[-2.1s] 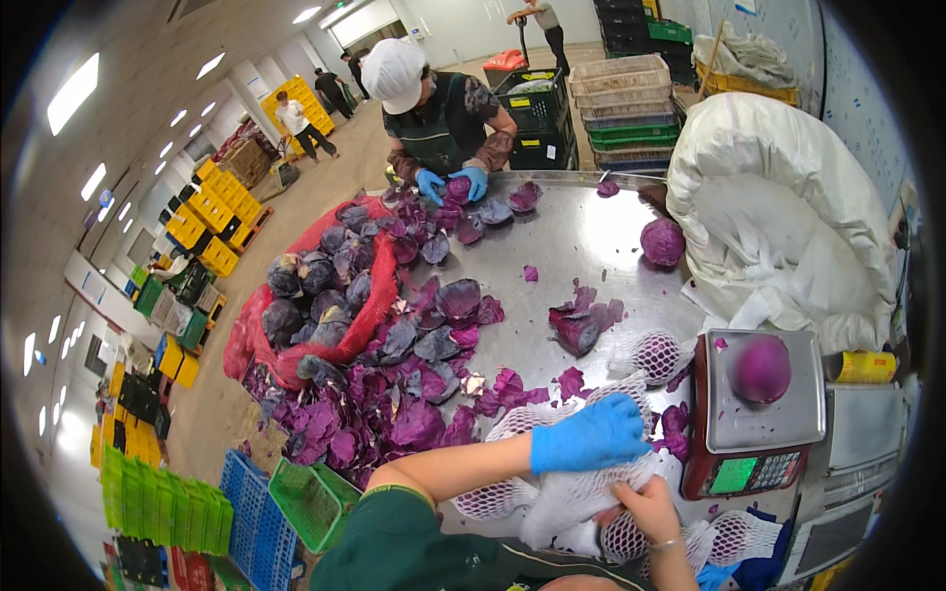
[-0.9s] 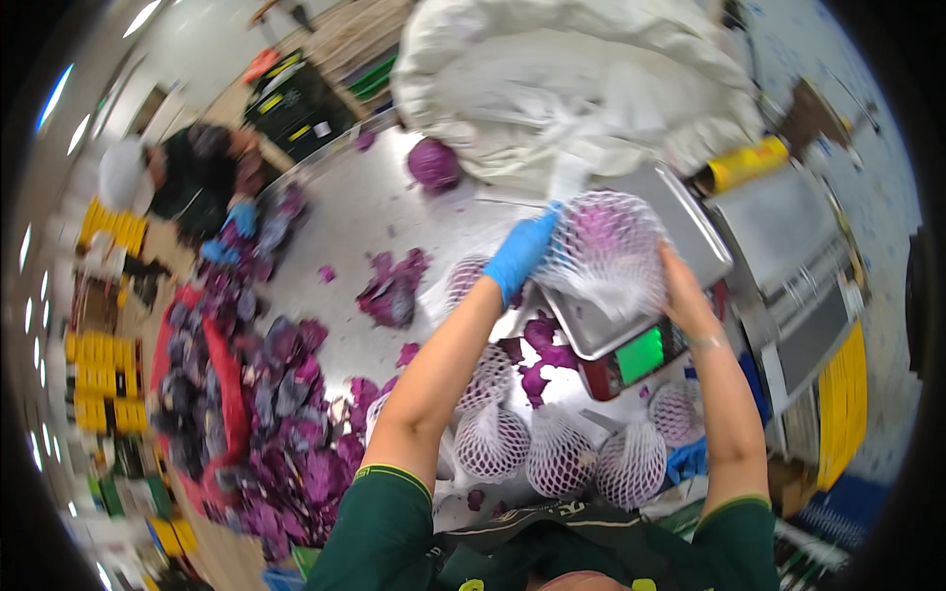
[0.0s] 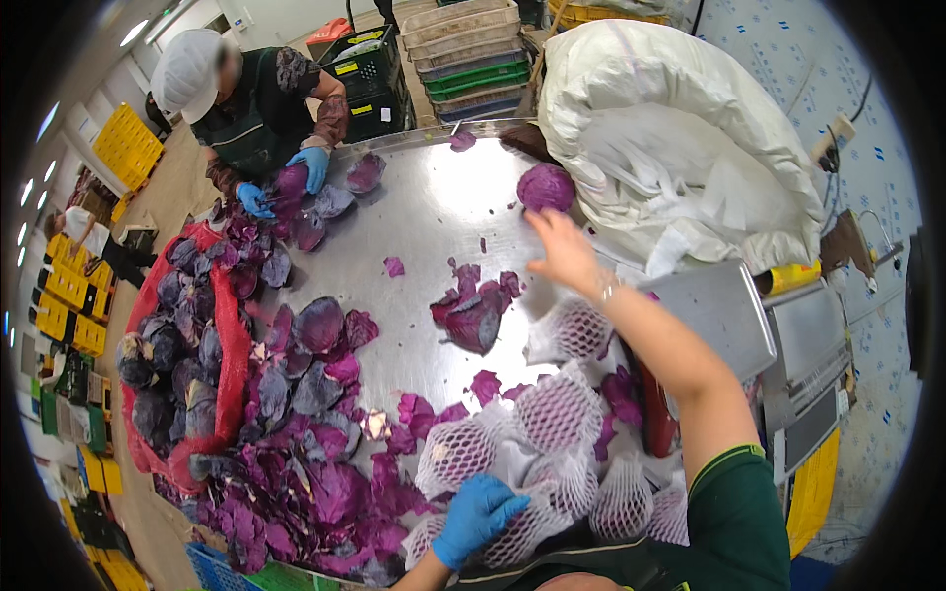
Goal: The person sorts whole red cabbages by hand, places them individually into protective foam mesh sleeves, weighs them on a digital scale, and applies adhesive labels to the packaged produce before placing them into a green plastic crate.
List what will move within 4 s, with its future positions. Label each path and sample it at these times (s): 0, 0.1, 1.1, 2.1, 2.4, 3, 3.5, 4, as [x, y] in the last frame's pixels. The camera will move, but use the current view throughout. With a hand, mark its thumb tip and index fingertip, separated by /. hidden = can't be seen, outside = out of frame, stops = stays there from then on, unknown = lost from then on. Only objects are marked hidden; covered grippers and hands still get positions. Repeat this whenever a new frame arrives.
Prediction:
red cabbage: [516, 529] [513, 521] [446, 521] stops
white foam mesh sleeve: [516, 529] [515, 524] [436, 532] stops
red cabbage: [545, 189] [540, 202] [714, 342] [720, 349] stops
white foam mesh sleeve: hidden hidden hidden [538, 526] [563, 545] [554, 549] [544, 543] [580, 541]
left hand: [522, 507]/[509, 507] [510, 502]/[506, 500] [588, 303]/[600, 281] [525, 524]/[524, 502] [538, 531]/[548, 508] [567, 473]/[568, 474] [576, 485]/[577, 481] [568, 506]/[573, 486]
right hand: [533, 267]/[529, 220] [548, 225]/[527, 174] [720, 377]/[721, 305] [564, 499]/[558, 486] [602, 511]/[589, 500] [585, 522]/[576, 483] [614, 527]/[611, 513] [645, 524]/[629, 500]

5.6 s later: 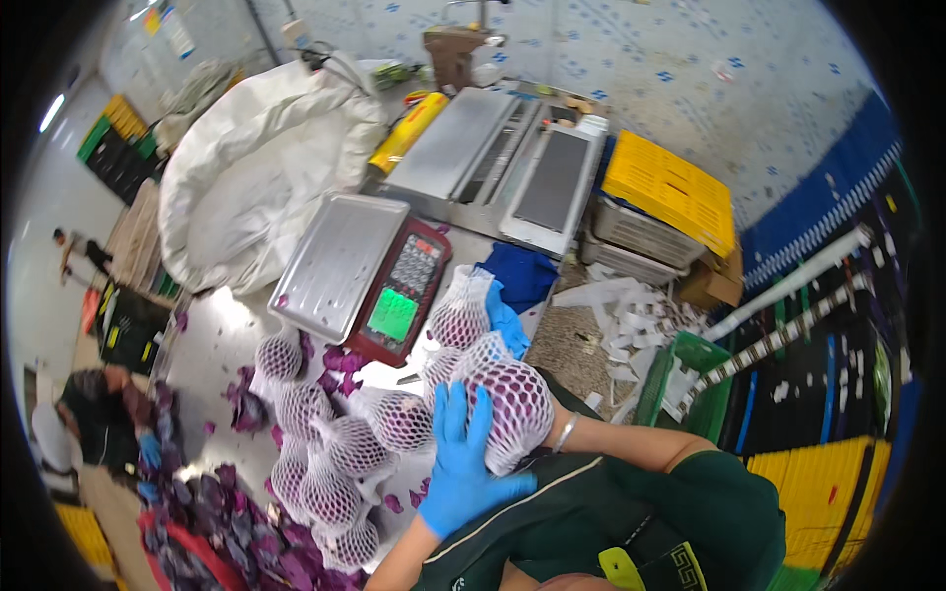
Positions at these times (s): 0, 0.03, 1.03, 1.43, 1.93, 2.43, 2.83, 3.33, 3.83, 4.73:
red cabbage: [507, 409] [503, 393] hidden hidden hidden hidden hidden hidden hidden [345, 221]
white foam mesh sleeve: [504, 406] [502, 390] hidden hidden hidden hidden hidden hidden hidden [349, 221]
lime green plastic crate: outside outside outside outside [568, 544] [587, 560] [610, 585] [653, 476] [665, 285] [663, 148]
left hand: [513, 466]/[467, 389] [513, 443]/[455, 374] [370, 184]/[356, 180] [641, 401]/[644, 395] [636, 517]/[633, 510] [642, 527]/[639, 526] [675, 541]/[675, 538] [683, 371]/[679, 368] [633, 189]/[615, 182] [506, 293]/[477, 302]
right hand: [517, 375]/[484, 380] [516, 370]/[483, 374] [618, 467]/[610, 465] [606, 540]/[601, 536] outside outside outside [674, 582]/[668, 575] [770, 322]/[761, 330] [628, 173]/[623, 157]

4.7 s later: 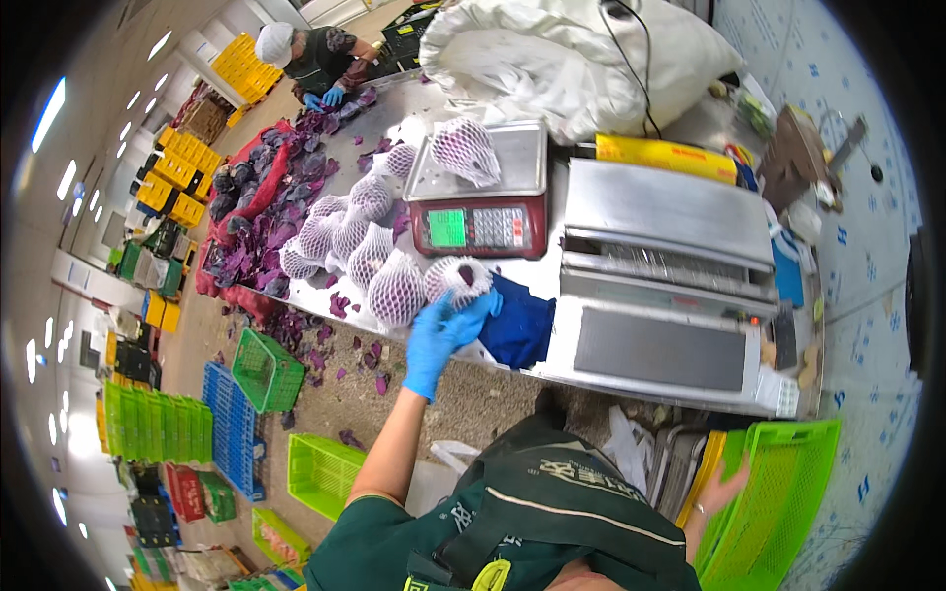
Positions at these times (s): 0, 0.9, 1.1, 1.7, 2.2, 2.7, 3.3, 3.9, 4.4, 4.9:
red cabbage: [463, 149] [618, 164] [680, 213] [681, 214] [672, 206] [660, 345] [586, 434] [737, 441] [778, 468] [805, 450]
white foam mesh sleeve: [466, 152] [618, 164] [680, 213] [685, 216] [672, 206] [660, 345] [585, 434] [737, 441] [778, 468] [805, 450]
lime green plastic crate: [769, 510] [781, 493] stops
left hand: [470, 320]/[458, 295] [571, 144]/[590, 156] [661, 205]/[646, 199] [611, 265]/[604, 279] [670, 233]/[652, 171] [649, 295]/[637, 311] [587, 423]/[593, 417] [773, 390]/[779, 382] [734, 449]/[733, 438] [416, 319]/[427, 319]
right hand: [719, 463]/[740, 453] [623, 178]/[651, 159] [697, 211]/[695, 220] [737, 280]/[734, 295] [689, 238]/[697, 177] [707, 306]/[681, 334] [606, 436]/[602, 433] [767, 465]/[749, 428] [784, 474]/[786, 475] [551, 374]/[546, 306]

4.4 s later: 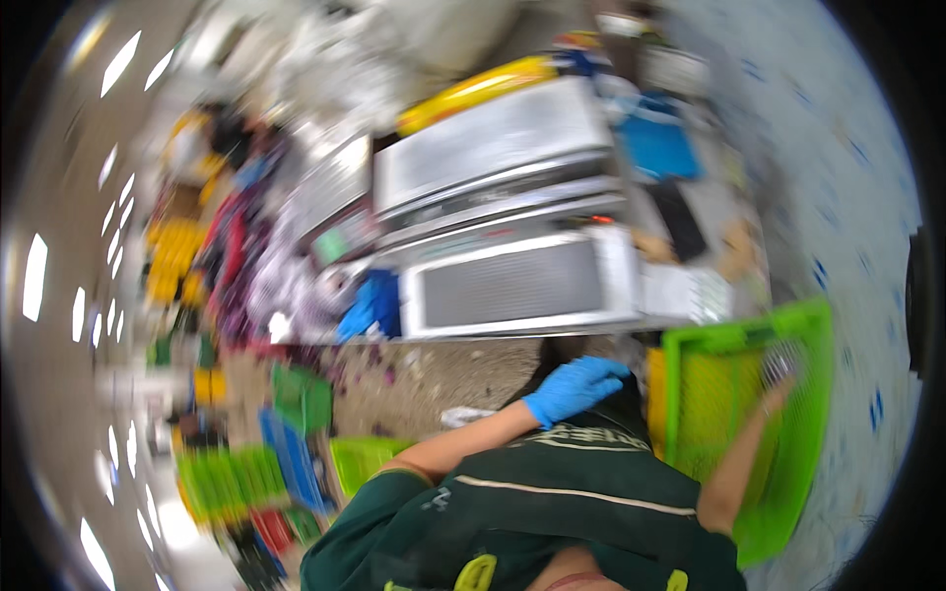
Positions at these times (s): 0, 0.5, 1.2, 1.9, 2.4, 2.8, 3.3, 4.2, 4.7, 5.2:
red cabbage in foam mesh: [334, 288] [334, 288] [456, 168] [461, 167] [471, 175] [490, 250] [510, 341] [531, 414] [783, 395] [789, 413]
left hand: [620, 386]/[624, 371] [332, 340]/[341, 336] [421, 197]/[409, 178] [410, 236]/[410, 249] [453, 205]/[411, 148] [435, 260]/[445, 252] [420, 344]/[430, 343] [572, 318]/[592, 317] [654, 370]/[661, 355] [332, 335]/[326, 332]
right hand: [787, 374]/[793, 372] [392, 357]/[378, 303] [437, 173]/[453, 151] [517, 194]/[539, 190] [486, 203]/[455, 145] [487, 245]/[499, 208] [569, 331]/[561, 315] [622, 425]/[603, 360] [782, 406]/[776, 401] [534, 298]/[538, 271]

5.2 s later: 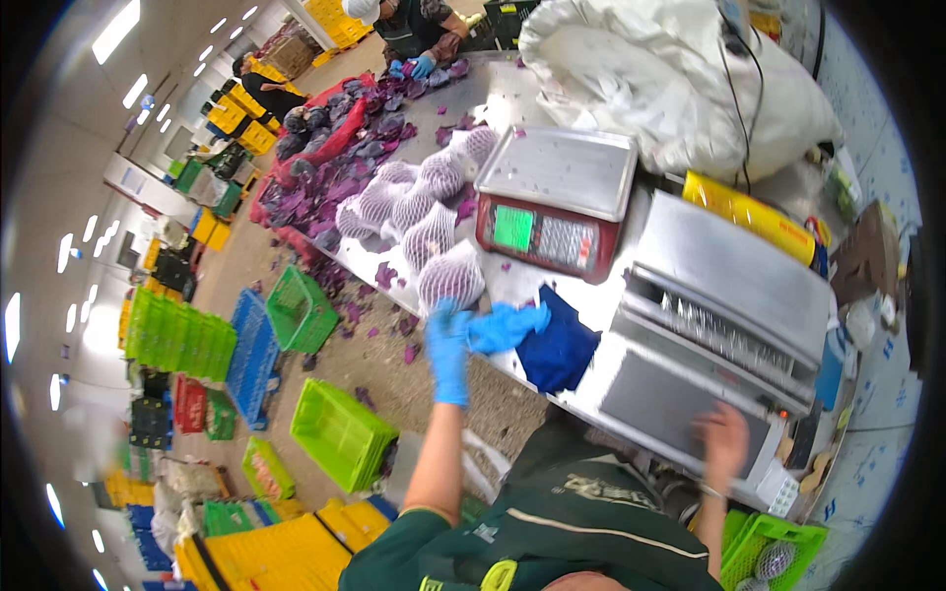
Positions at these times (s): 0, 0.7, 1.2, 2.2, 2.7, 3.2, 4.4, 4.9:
red cabbage in foam mesh: [451, 282] [573, 263] [746, 274] [768, 254] [712, 395] [610, 464] outside hidden
left hand: [468, 316]/[454, 303] [530, 225]/[570, 244] [724, 248]/[716, 242] [753, 244]/[735, 211] [694, 359]/[687, 397] [577, 445]/[577, 448] [706, 543]/[714, 532] [451, 293]/[433, 282]
right hand: [708, 427]/[720, 405] [590, 261]/[619, 212] [768, 281]/[772, 283] [773, 247]/[774, 232] [750, 387]/[716, 401] [630, 478]/[627, 473] outside [668, 397]/[670, 382]

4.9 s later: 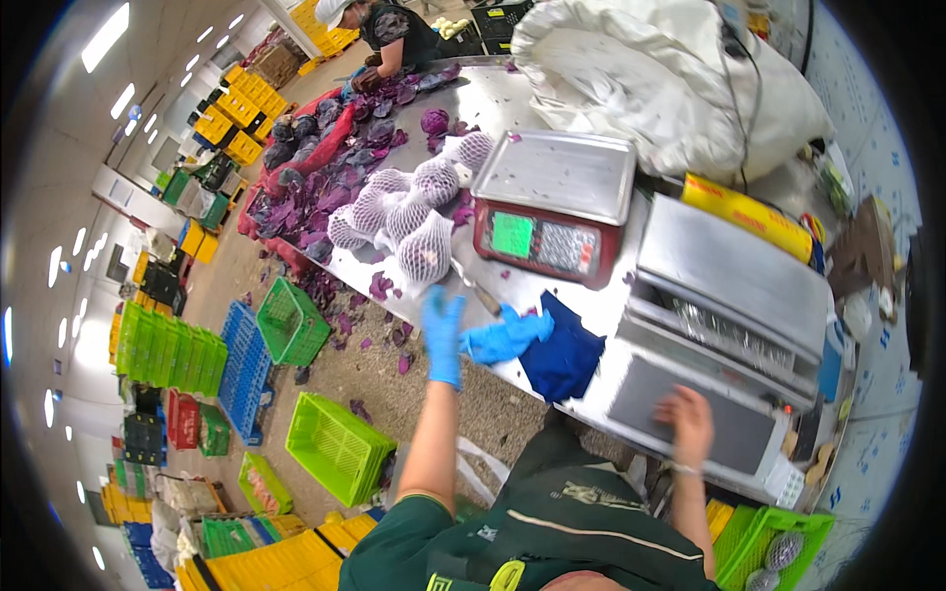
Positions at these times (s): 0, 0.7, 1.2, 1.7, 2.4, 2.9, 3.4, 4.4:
red cabbage in foam mesh: [424, 251] [494, 256] [756, 283] [768, 285] [732, 383] [659, 456] [623, 486] outside
left hand: [458, 300]/[438, 289] [450, 266]/[475, 258] [734, 250]/[723, 235] [684, 341]/[675, 354] [726, 375]/[708, 326] [595, 409]/[591, 421] [667, 468]/[677, 463] [705, 547]/[703, 536]
right hand: [677, 401]/[678, 386] [504, 279]/[537, 226] [776, 293]/[765, 319] [809, 390]/[795, 397] [751, 376]/[748, 355] [704, 481]/[703, 465] [623, 477]/[627, 453] outside

